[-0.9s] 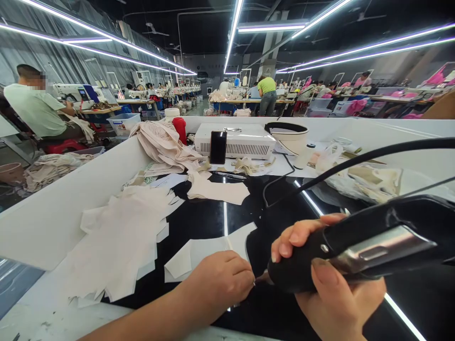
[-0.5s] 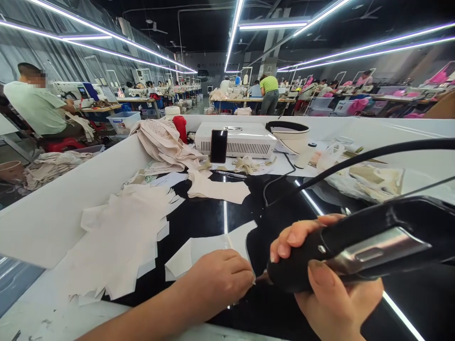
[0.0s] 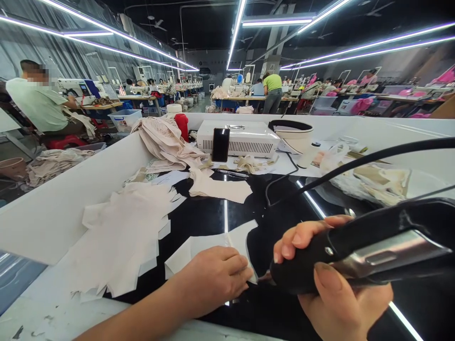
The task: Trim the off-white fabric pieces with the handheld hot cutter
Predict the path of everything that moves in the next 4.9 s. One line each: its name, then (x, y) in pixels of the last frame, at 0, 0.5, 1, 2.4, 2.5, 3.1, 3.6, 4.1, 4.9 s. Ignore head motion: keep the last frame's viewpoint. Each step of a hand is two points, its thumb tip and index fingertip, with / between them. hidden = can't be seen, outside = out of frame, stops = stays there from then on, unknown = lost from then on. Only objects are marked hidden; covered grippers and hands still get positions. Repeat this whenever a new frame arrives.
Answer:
black handheld hot cutter: (373, 251) (370, 251) (369, 249) (362, 245) (359, 244) (388, 213) (354, 204) (356, 206) (368, 217)
off-white fabric piece: (212, 244) (212, 245) (211, 247) (213, 245) (211, 242) (197, 257) stops
left hand: (250, 281)/(247, 276) (250, 283)/(244, 275) (250, 284)/(244, 277) (252, 284)/(248, 280) (253, 285)/(253, 274) (264, 298)/(259, 288) (259, 285)/(259, 264) stops
right hand: (315, 252)/(326, 224) (314, 253)/(328, 223) (317, 250)/(330, 220) (306, 241)/(322, 220) (308, 247)/(320, 223) (326, 210)/(351, 198) (307, 205)/(325, 192) (304, 208)/(324, 195) (314, 217)/(331, 199)

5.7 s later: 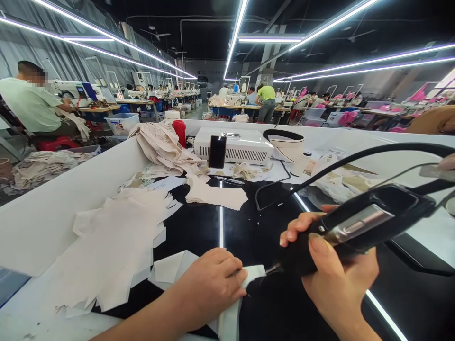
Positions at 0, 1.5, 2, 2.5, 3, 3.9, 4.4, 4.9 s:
black handheld hot cutter: (354, 225) (353, 228) (362, 230) (357, 238) (362, 257) (388, 284) (385, 282) (381, 288)
off-white fabric piece: (191, 262) (192, 263) (192, 263) (196, 260) (206, 257) (213, 262) (210, 259) (209, 260)
left hand: (249, 288)/(245, 280) (247, 288)/(243, 282) (248, 287)/(245, 280) (239, 273)/(248, 270) (224, 268)/(242, 275) (270, 339)/(253, 284) (243, 332)/(246, 287) (243, 336)/(249, 291)
right hand: (303, 225)/(323, 212) (304, 227)/(320, 209) (310, 230)/(326, 211) (305, 235)/(322, 220) (311, 251)/(331, 237) (316, 273)/(338, 249) (307, 274)/(336, 252) (298, 276)/(324, 270)

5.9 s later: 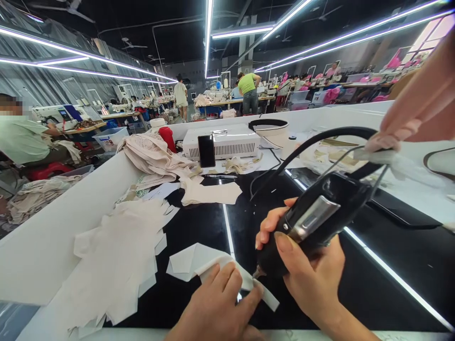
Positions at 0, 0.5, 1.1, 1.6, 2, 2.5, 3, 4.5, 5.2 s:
black handheld hot cutter: (313, 220) (296, 210) (284, 210) (281, 207) (281, 208) (276, 206) (296, 205) (358, 234) (356, 223)
off-white fabric piece: (217, 260) (217, 259) (216, 259) (216, 258) (215, 258) (213, 260) (231, 266) (237, 258) (238, 265)
left hand: outside/(258, 286) (271, 336)/(259, 287) (264, 333)/(257, 289) (272, 339)/(259, 289) (266, 334)/(259, 288) (252, 293)/(255, 279) (210, 273)/(219, 271) (259, 290)/(267, 289) (258, 296)/(267, 291)
right hand: (272, 225)/(286, 209) (259, 218)/(273, 206) (249, 217)/(265, 210) (245, 214)/(262, 207) (247, 215)/(264, 207) (248, 212)/(262, 198) (265, 210)/(279, 202) (309, 246)/(318, 218) (307, 234)/(315, 208)

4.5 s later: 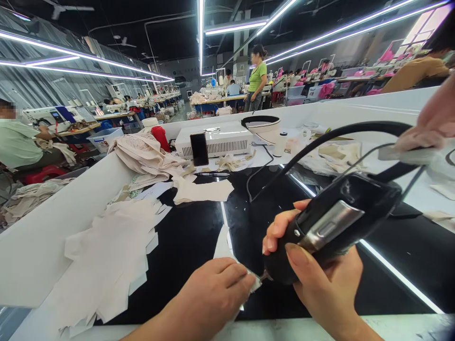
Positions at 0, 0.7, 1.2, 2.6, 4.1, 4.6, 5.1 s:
black handheld hot cutter: (331, 225) (322, 215) (296, 212) (270, 202) (264, 202) (255, 197) (252, 192)
off-white fabric piece: (227, 254) (229, 261) (234, 268) (240, 290) (234, 293) stops
left hand: (248, 283)/(256, 282) (247, 289)/(256, 284) (244, 289)/(256, 283) (237, 291)/(240, 274) (225, 272)/(230, 267) stops
right hand: (285, 239)/(297, 212) (283, 228)/(295, 203) (268, 222)/(280, 201) (248, 211)/(263, 194) (245, 214)/(261, 195) (238, 205)/(254, 189) (237, 202)/(253, 188)

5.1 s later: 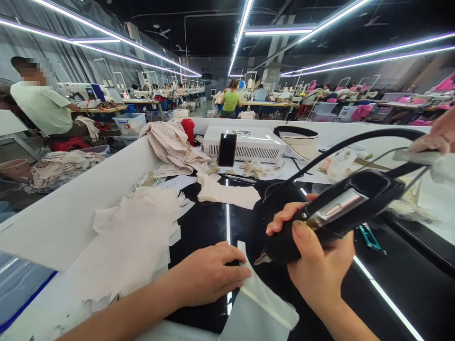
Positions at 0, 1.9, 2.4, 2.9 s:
black handheld hot cutter: (333, 212) (427, 201) stops
off-white fabric piece: (254, 307) hidden (207, 262) (216, 193)

